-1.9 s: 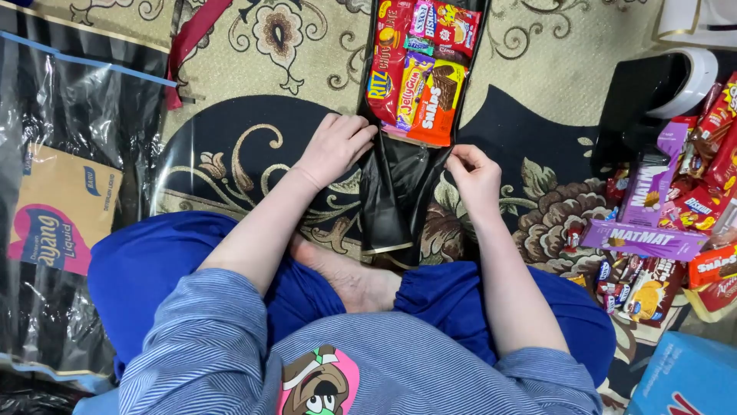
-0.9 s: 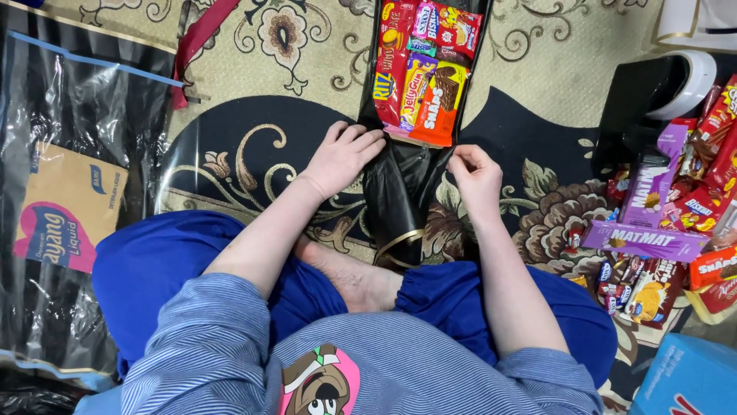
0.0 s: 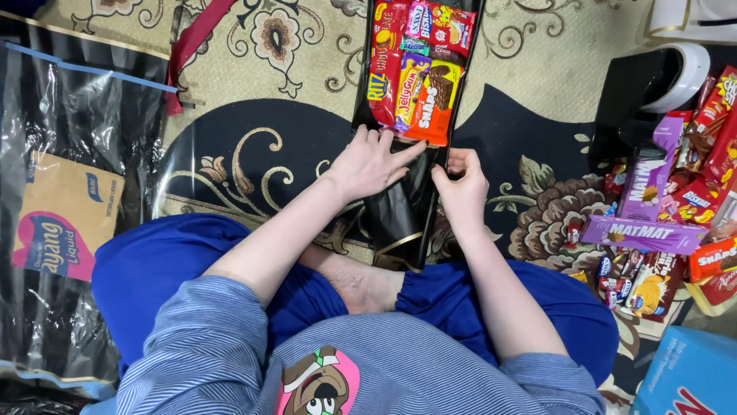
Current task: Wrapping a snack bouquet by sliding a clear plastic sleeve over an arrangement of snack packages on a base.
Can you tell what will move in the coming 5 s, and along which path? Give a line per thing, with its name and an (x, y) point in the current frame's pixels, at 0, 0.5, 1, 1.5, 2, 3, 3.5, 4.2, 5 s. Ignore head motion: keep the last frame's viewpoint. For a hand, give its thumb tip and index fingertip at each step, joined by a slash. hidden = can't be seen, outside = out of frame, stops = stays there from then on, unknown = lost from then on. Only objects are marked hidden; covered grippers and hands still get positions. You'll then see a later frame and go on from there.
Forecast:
left hand: (406, 165)/(423, 138) (413, 171)/(430, 137) (406, 174)/(421, 145) (400, 162)/(408, 137) (396, 163)/(401, 147) (385, 156)/(392, 154) (398, 174)/(403, 164) (383, 166)/(386, 153) (401, 178)/(411, 152)
right hand: (436, 170)/(446, 157) (429, 170)/(433, 157) (437, 165)/(427, 152) (436, 165)/(422, 152) (434, 168)/(417, 153) (423, 174)/(404, 157) (418, 174)/(419, 150) (417, 171)/(404, 153) (426, 166)/(414, 150)

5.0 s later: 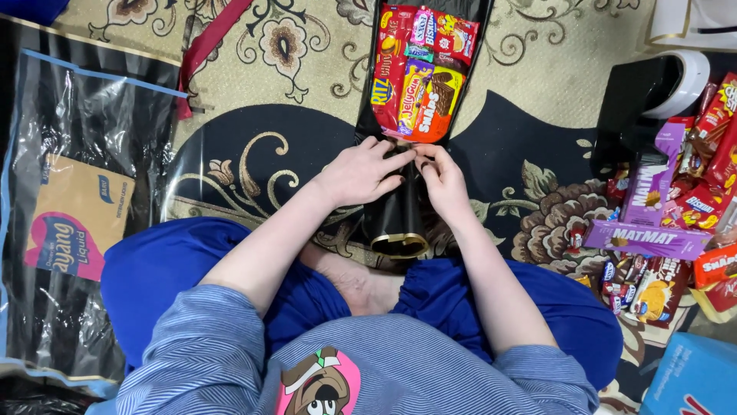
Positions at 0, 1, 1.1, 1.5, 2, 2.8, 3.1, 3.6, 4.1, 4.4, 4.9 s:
right hand: (426, 166)/(414, 150) (423, 170)/(409, 151) (430, 174)/(414, 153) (429, 173)/(412, 150) (663, 137)/(660, 139) (667, 162)/(672, 152) (637, 168)/(639, 166) (535, 163)/(539, 154) (414, 155)/(414, 152) (412, 151)/(414, 154) (409, 151)/(423, 154)

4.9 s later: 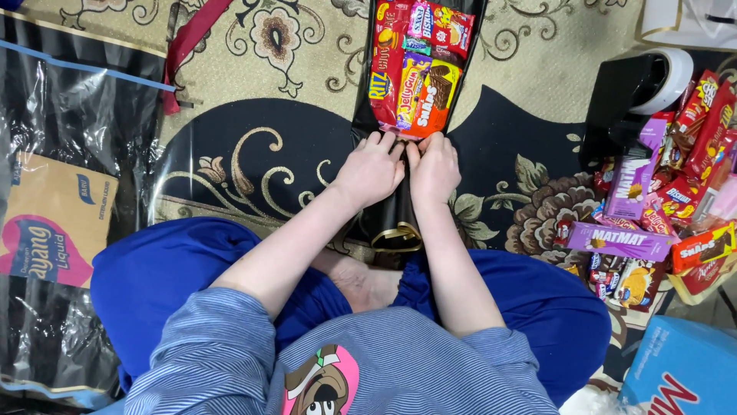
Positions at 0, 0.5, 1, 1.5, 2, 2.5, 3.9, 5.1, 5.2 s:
left hand: (400, 164)/(398, 147) (404, 165)/(401, 144) (400, 165)/(392, 155) (389, 168)/(380, 158) (387, 171)/(385, 157) (378, 168)/(378, 151) (377, 168)/(382, 136) (384, 170)/(384, 139) (384, 170)/(384, 139)
right hand: (409, 147)/(423, 150) (436, 159)/(442, 153) (653, 139)/(649, 139) (640, 165)/(636, 162) (632, 177)/(631, 171) (403, 151)/(396, 140) (411, 148)/(395, 150) (422, 165)/(412, 148) (420, 165)/(413, 147)

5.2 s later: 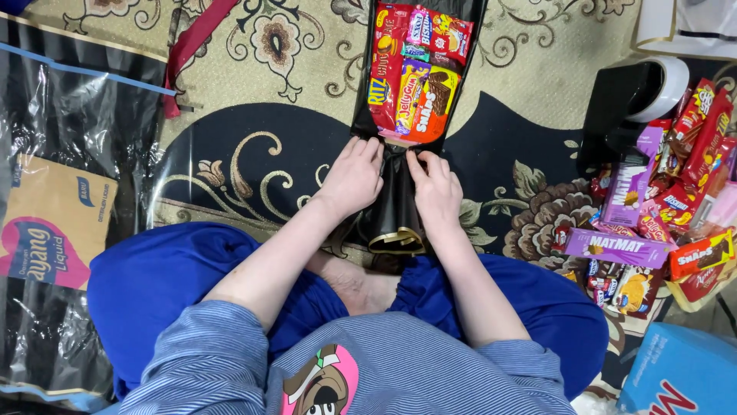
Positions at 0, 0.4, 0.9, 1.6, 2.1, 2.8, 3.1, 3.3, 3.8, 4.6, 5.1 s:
snack bouquet in black wrapping paper: (413, 93) (412, 94) (410, 93) (409, 93) (413, 92) (398, 90) (390, 91) (395, 70) (431, 65) stops
left hand: (378, 175)/(379, 144) (386, 169)/(399, 143) (387, 168)/(399, 143) (364, 135)/(368, 144) (367, 151)/(374, 153) (380, 65)/(390, 35) (397, 168)/(397, 155) (386, 133)/(393, 128) (387, 110)/(365, 71) (434, 121)/(412, 76) (438, 116)/(414, 78)
right hand: (414, 170)/(407, 153) (412, 168)/(407, 154) (421, 167)/(408, 153) (430, 163)/(409, 155) (428, 161)/(409, 153) (390, 183)/(370, 166) (490, 82)/(496, 38) (482, 105)/(484, 99) (451, 155)/(458, 134) (436, 157)/(437, 140) (441, 156)/(437, 134)

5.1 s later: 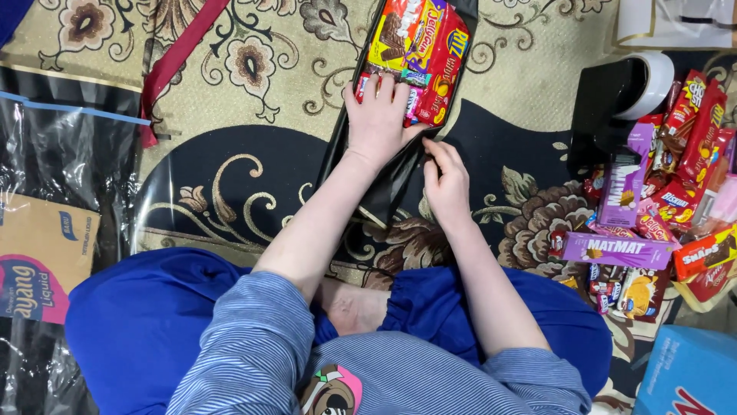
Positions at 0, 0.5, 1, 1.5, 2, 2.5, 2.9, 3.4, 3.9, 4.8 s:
snack bouquet in black wrapping paper: (411, 74) (413, 70) (412, 75) (416, 71) (415, 73) (416, 69) (421, 70) (420, 66) (422, 66) (425, 62)
left hand: (425, 124)/(398, 88) (420, 118)/(399, 86) (348, 132)/(345, 110) (348, 124)/(354, 114) (347, 135)/(356, 117) (350, 129)/(348, 132) (359, 145)/(366, 128) (376, 156)/(379, 124) (384, 162)/(384, 124) (390, 157)/(392, 123)
right hand: (431, 164)/(426, 142) (430, 166)/(423, 135) (430, 165)/(417, 137) (423, 161)/(414, 138) (419, 155)/(413, 140) (399, 157)/(394, 150) (399, 153)/(386, 128) (406, 151)/(388, 126) (451, 150)/(444, 138) (445, 155)/(426, 128)

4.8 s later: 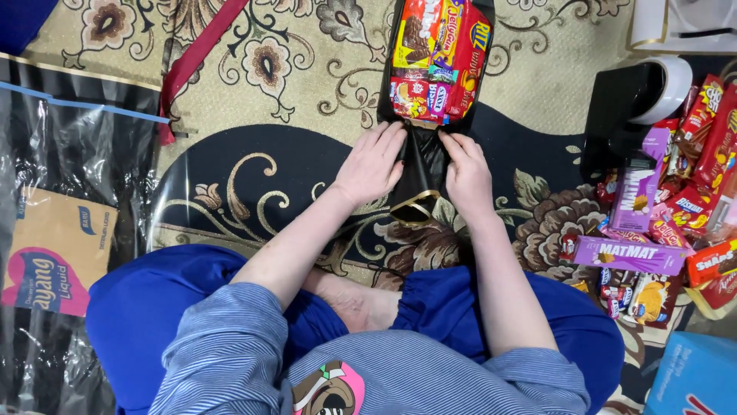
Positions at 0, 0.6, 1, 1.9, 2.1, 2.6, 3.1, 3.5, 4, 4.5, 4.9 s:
snack bouquet in black wrapping paper: (438, 69) (439, 66) (434, 67) (438, 59) (437, 55) (436, 57) (434, 57) (434, 55) (434, 58) stops
left hand: (402, 162)/(404, 129) (411, 155)/(413, 121) (412, 144)/(420, 122) (416, 156)/(414, 120) (416, 156)/(423, 120) (420, 163)/(425, 126) stops
right hand: (457, 161)/(438, 133) (454, 157)/(435, 129) (446, 158)/(431, 132) (439, 156)/(427, 127) (440, 154)/(425, 129) (447, 149)/(426, 127) (447, 139)/(428, 121) (464, 146)/(447, 126) (638, 148)/(634, 148) (624, 178)/(623, 176) (613, 177)/(616, 180)

